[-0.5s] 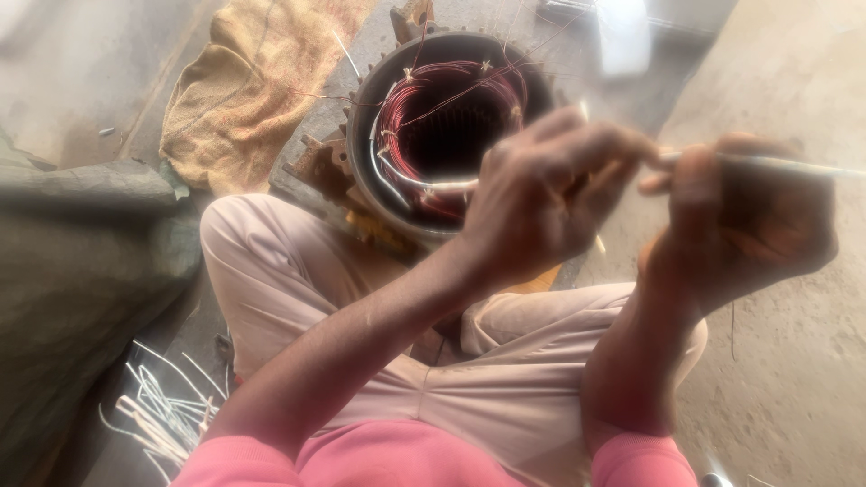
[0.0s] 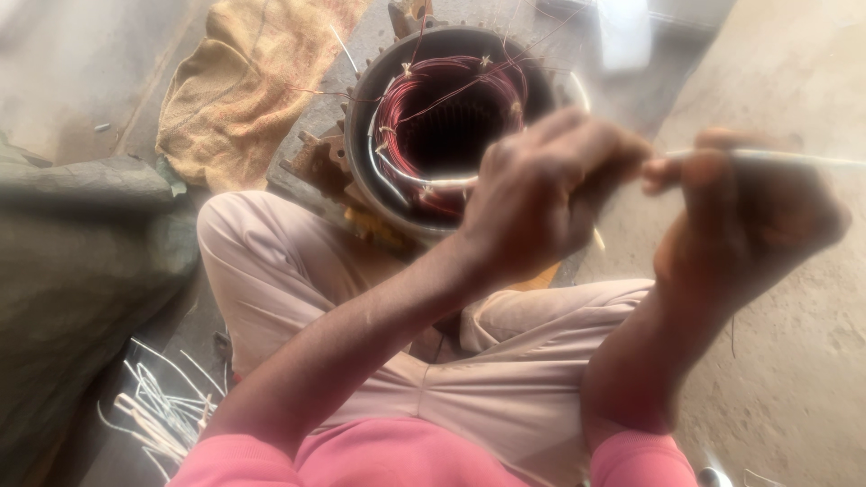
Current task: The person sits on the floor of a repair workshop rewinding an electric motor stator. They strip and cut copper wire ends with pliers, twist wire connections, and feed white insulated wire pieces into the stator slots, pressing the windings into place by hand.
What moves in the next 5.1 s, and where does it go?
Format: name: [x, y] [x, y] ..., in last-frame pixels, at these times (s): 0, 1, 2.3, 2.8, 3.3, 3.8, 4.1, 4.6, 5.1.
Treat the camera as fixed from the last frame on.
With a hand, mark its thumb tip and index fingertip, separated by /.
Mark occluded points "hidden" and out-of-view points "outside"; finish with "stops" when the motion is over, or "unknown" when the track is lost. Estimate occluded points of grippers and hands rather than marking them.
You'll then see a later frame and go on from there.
white insulation sleeve piece: [760, 157] [626, 136] [590, 149] hidden hidden hidden hidden hidden hidden
left hand: [638, 162]/[636, 158] [574, 160]/[559, 177] [539, 193]/[509, 195] [597, 119]/[587, 119] [616, 106]/[607, 108] [623, 99]/[613, 101] [651, 92]/[640, 97] [634, 83]/[624, 87] [565, 50]/[563, 57]
right hand: [709, 149]/[694, 173] [601, 144]/[603, 161] [534, 166]/[529, 176] [596, 150]/[587, 161] [531, 152]/[538, 162] [515, 153]/[522, 150] [518, 154]/[527, 144] [526, 137]/[534, 112] [548, 142]/[547, 148]

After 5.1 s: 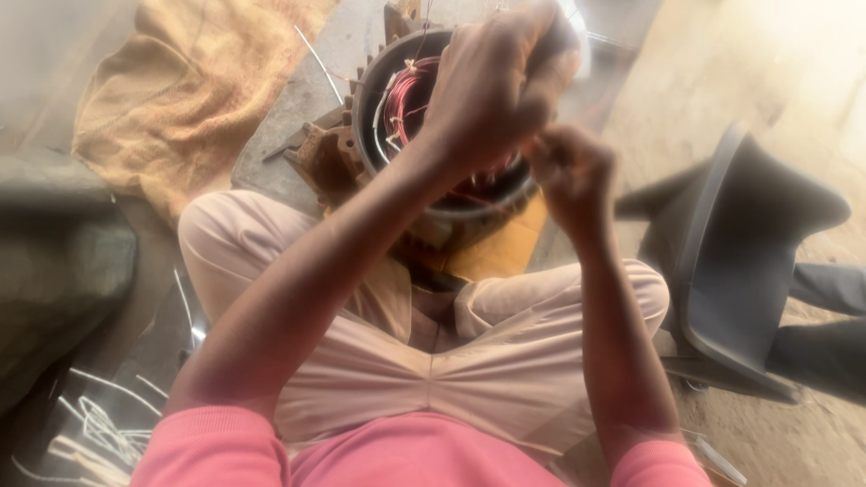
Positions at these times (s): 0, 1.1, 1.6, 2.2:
motor stator with copper windings: [449, 124] [462, 129] [495, 146] [509, 150]
left hand: [558, 53]/[556, 59] [390, 122]/[381, 101] [428, 63]/[433, 70] [451, 73]/[448, 79]
right hand: [531, 137]/[529, 143] [562, 227]/[551, 212] [560, 211]/[558, 196] [573, 212]/[572, 200]

